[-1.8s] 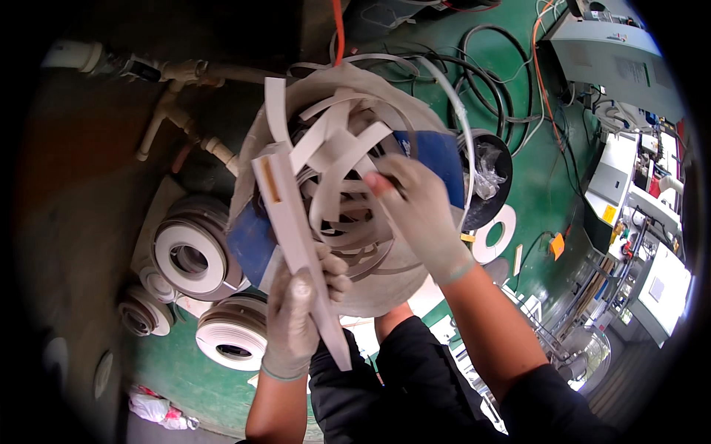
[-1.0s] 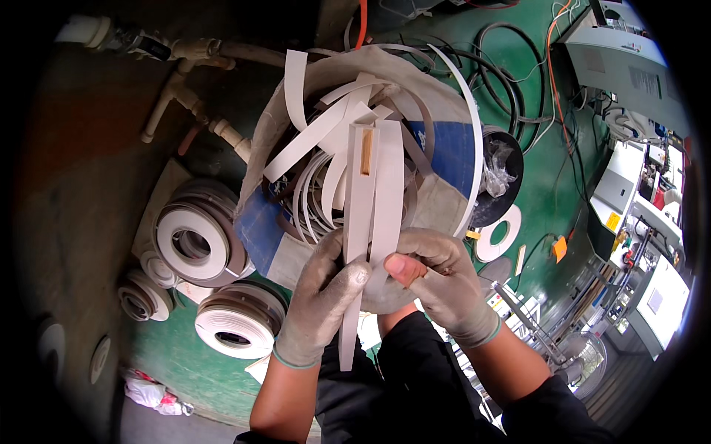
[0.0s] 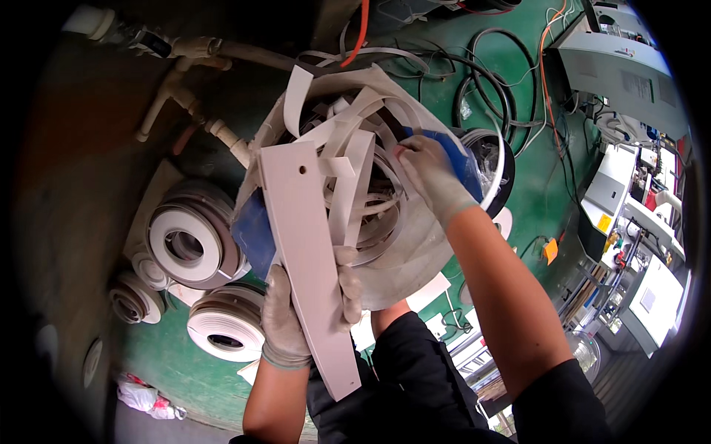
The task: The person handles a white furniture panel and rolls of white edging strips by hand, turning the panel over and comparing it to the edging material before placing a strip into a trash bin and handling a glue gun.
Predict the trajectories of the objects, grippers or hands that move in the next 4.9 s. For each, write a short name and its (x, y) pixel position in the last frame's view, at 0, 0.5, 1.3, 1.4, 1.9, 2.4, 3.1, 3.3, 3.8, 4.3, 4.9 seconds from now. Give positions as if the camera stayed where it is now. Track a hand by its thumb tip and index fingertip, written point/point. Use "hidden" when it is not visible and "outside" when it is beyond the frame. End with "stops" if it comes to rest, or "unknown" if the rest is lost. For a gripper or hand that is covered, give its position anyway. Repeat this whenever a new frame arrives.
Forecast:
white furniture panel with label: (309, 261) (327, 258) (363, 241) (358, 242) (291, 261) (272, 279) (275, 279) (286, 271) (294, 272) (303, 274) (401, 285)
looped beige edging strip: (378, 105) (320, 122) (332, 124) (326, 124) (349, 123) (345, 116) (345, 116) (345, 116) (345, 116) hidden hidden
long bright white edging strip: (499, 155) (499, 155) (499, 155) (499, 155) (499, 155) (499, 155) (379, 151) (340, 172) (389, 138) (343, 81) (352, 184)
left hand: (263, 260)/(346, 245) (284, 271)/(361, 246) (369, 282)/(365, 238) (369, 285)/(361, 239) (335, 288)/(334, 259) (230, 290)/(261, 245) (242, 289)/(280, 249) (277, 287)/(302, 252) (283, 282)/(305, 259) (277, 275)/(303, 253) (401, 264)/(415, 251)
right hand: (399, 149)/(399, 149) (400, 241)/(397, 231) (413, 253)/(396, 240) (403, 257)/(389, 240) (385, 204)/(388, 162) (455, 207)/(463, 173) (406, 262)/(393, 229) (379, 278)/(368, 255) (393, 205)/(398, 197) (354, 152)/(354, 141) (386, 199)/(378, 181)

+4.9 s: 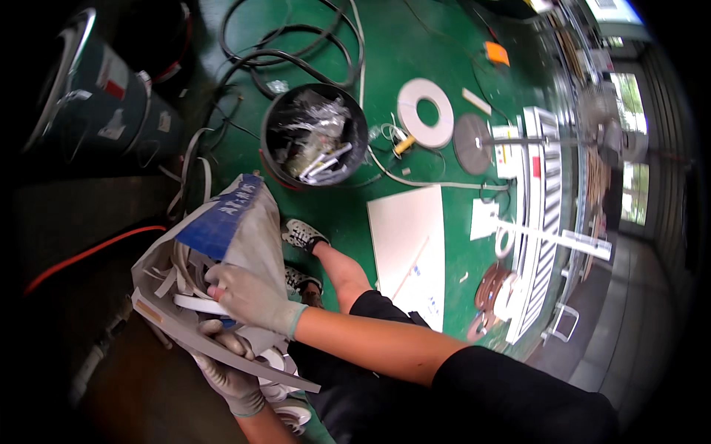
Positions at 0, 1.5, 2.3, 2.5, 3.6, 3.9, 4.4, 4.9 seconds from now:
white furniture panel with label: (217, 350) (422, 319) (360, 243) (362, 237) (369, 265) (413, 281) (499, 339) (506, 302)
left hand: (194, 350)/(220, 323) (433, 287)/(429, 286) (362, 240)/(359, 240) (365, 234)/(361, 234) (377, 270)/(369, 267) (428, 248)/(419, 256) (515, 329)/(508, 329) (507, 303)/(502, 306)
right hand: (219, 289)/(216, 278) (415, 354)/(406, 356) (363, 289)/(369, 281) (353, 289)/(353, 281) (358, 306)/(352, 304) (403, 317)/(389, 315) (482, 364)/(474, 353) (508, 320)/(500, 318)

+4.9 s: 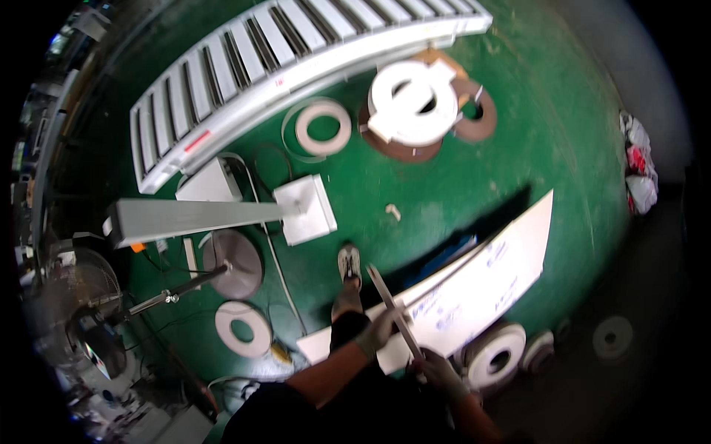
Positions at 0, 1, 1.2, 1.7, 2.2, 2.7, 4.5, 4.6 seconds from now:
white furniture panel with label: (396, 313) (364, 125) (359, 128) (354, 118) (341, 106) (332, 111) (341, 113) (341, 114)
loosely curled pale edging strip: (286, 133) (287, 148) (281, 151) (327, 139) (335, 123) (322, 117) (372, 137) (372, 137)
left hand: (400, 302)/(406, 306) (324, 175)/(319, 169) (309, 166)/(308, 165) (326, 125)/(328, 122) (334, 123)/(336, 117) (321, 118)/(324, 112) (337, 128)/(341, 121) (335, 127)/(341, 120)
right hand: (415, 359)/(414, 353) (377, 139)/(373, 151) (376, 147)/(371, 157) (359, 150)/(356, 148) (342, 153)/(338, 140) (340, 163)/(337, 151) (347, 155)/(347, 148) (348, 154)/(348, 147)

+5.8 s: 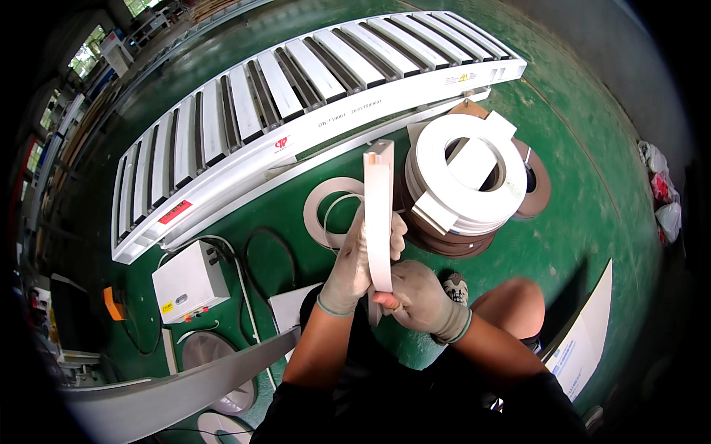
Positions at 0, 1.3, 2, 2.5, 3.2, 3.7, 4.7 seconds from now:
white furniture panel with label: (380, 200) (362, 203) (293, 201) (293, 221) (338, 237) (326, 223) (370, 311)
loosely curled pale edging strip: (379, 228) (375, 218) (319, 230) (319, 241) (366, 174) (375, 148) (399, 150)
left hand: (362, 224)/(395, 211) (400, 235)/(378, 195) (237, 147)/(259, 155) (227, 176)/(250, 172) (377, 256)/(368, 237) (374, 232)/(360, 211) (391, 296)/(385, 283)
right hand: (375, 296)/(379, 289) (378, 280)/(384, 293) (380, 273)/(384, 283) (392, 267)/(398, 273) (406, 222)/(393, 223) (393, 216)/(391, 217) (417, 215)/(408, 215)

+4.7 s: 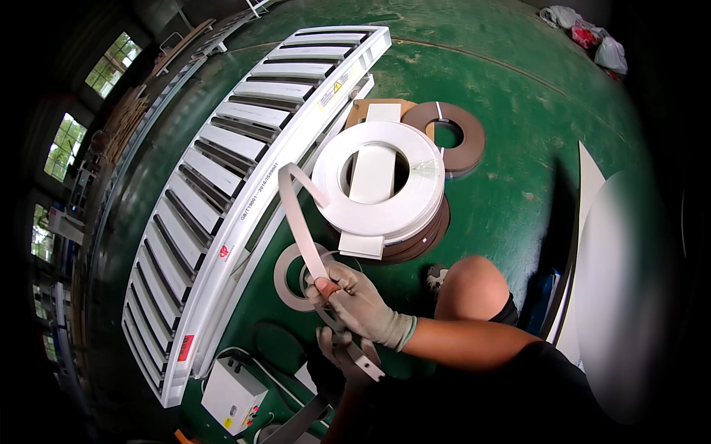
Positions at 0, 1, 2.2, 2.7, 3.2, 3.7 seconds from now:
white furniture panel with label: (355, 357) (370, 206) (366, 217) (366, 217) hidden hidden
loosely curled pale edging strip: (295, 216) (308, 225) (357, 326) (357, 326) hidden hidden
left hand: (364, 337)/(349, 333) (411, 212)/(397, 179) outside outside unknown
right hand: (320, 281)/(314, 284) (329, 283)/(313, 277) (457, 350)/(466, 350) (413, 294)/(418, 292) outside outside

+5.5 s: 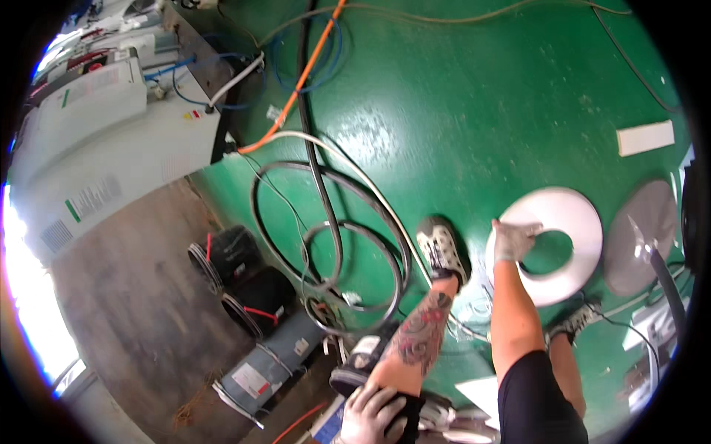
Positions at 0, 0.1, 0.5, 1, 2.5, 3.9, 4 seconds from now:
large white edging roll: (544, 246) (544, 246) (544, 246) (548, 249) outside hidden hidden
left hand: (403, 430)/(403, 409) (403, 427)/(404, 406) (403, 414)/(403, 397) (383, 429)/(385, 407) (127, 74)/(99, 41) unknown
right hand: (500, 227)/(546, 232) (502, 222)/(546, 225) (516, 272)/(524, 265) (483, 253)/(528, 251) unknown

